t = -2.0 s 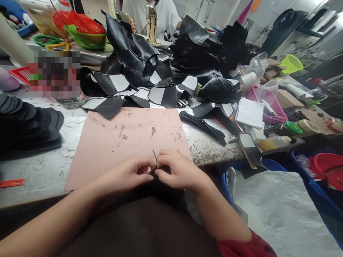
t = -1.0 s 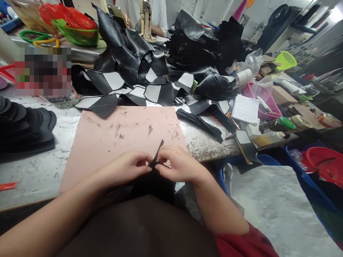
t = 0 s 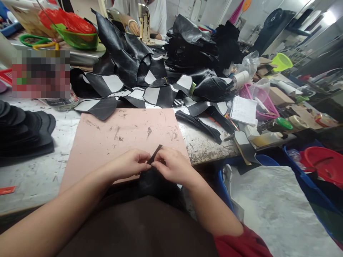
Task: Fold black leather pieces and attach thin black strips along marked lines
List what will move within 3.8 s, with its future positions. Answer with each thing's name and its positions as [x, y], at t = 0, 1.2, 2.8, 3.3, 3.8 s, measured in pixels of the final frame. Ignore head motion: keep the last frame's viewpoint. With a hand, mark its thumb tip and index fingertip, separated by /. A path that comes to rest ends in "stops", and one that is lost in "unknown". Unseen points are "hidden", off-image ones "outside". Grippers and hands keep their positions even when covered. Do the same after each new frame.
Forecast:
black leather piece with attached strip: [154, 180] [138, 182] outside hidden hidden
left hand: [152, 168]/[150, 171] [136, 177]/[134, 177] unknown
right hand: [154, 163]/[157, 166] [140, 163]/[143, 169] [128, 8]/[127, 9] [123, 118]/[121, 118] [200, 119]/[198, 119]

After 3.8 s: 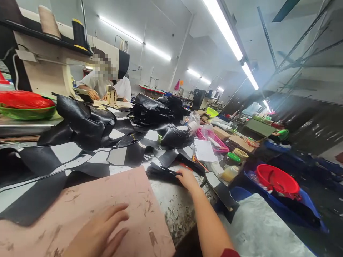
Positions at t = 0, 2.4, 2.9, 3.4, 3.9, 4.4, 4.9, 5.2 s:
black leather boot upper: [67, 176] [96, 236] [92, 241] [97, 234] [96, 233] [93, 233] [93, 231] [92, 229]
thin black zipper strip: [166, 173] outside outside outside outside outside outside outside
left hand: [133, 223]/[138, 218] outside outside outside outside outside outside outside
right hand: [178, 175]/[176, 174] outside unknown

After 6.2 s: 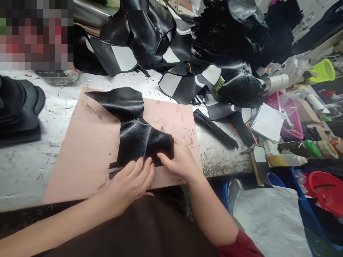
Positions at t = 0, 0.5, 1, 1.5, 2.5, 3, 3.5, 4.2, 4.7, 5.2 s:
black leather boot upper: [137, 128] [136, 128] [134, 130] [123, 137] [126, 138] [125, 138] [125, 138] stops
thin black zipper strip: [155, 162] [158, 162] [144, 166] [126, 183] [120, 180] [120, 180] [137, 193] [131, 190] [132, 184] [129, 184]
left hand: [152, 189]/[153, 168] [149, 184]/[154, 169] [144, 187]/[142, 185] [126, 174]/[127, 170] [144, 184]/[140, 179] [140, 178]/[134, 175] [145, 182]/[137, 170] [146, 181]/[145, 175] [149, 178]/[147, 172] [154, 183]/[147, 166]
right hand: [159, 153]/[159, 144] [161, 150]/[163, 149] [157, 156]/[158, 153] [141, 180]/[141, 170] [149, 173]/[148, 180] [148, 177]/[148, 174] [154, 174]/[158, 187] [151, 174]/[150, 176] [153, 173]/[155, 178] [152, 173]/[154, 180]

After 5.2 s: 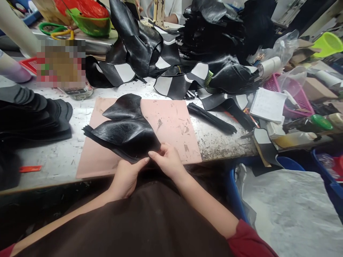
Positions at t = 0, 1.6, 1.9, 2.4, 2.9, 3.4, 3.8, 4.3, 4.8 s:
black leather boot upper: [126, 128] hidden [138, 126] stops
thin black zipper strip: [133, 160] hidden [157, 156] stops
white marking pen: hidden [211, 117] [183, 148] [181, 148] [189, 155] [178, 161] [176, 158] stops
right hand: [150, 152]/[152, 157] [201, 121]/[205, 125] [173, 144]/[170, 149] [171, 147]/[169, 152] [180, 148]/[173, 139] [170, 154]/[165, 157] [168, 153]/[168, 160] stops

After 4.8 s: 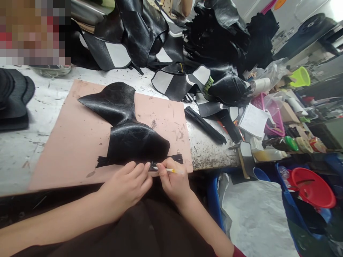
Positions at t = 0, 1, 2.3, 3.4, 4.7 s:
black leather boot upper: [129, 126] [129, 126] [129, 126] [116, 158] [135, 157]
thin black zipper strip: [146, 165] [146, 165] [146, 165] [189, 169] hidden
white marking pen: [170, 170] [169, 166] [202, 146] hidden hidden
right hand: [161, 164]/[160, 173] [162, 160]/[160, 170] [199, 144]/[201, 144] [214, 159]/[216, 162] [84, 137]/[82, 131]

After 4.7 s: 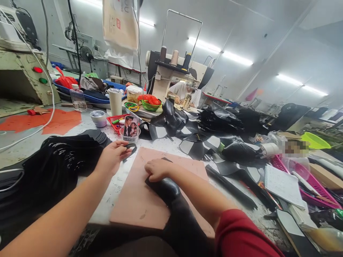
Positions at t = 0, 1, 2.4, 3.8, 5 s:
black leather boot upper: [176, 203] [174, 222] [190, 239] [187, 233] [193, 235]
thin black zipper strip: hidden [175, 177] [180, 188] hidden hidden
black fabric lining piece: [115, 147] [171, 218] [186, 233] [185, 226] [194, 231]
left hand: [128, 148]/[127, 144] [174, 198]/[171, 190] [183, 211]/[180, 205] [177, 213]/[186, 214] [194, 221]/[190, 225]
right hand: [150, 179]/[148, 175] [173, 211]/[173, 212] [186, 213]/[190, 219] [190, 208]/[194, 211] [208, 212]/[209, 215]

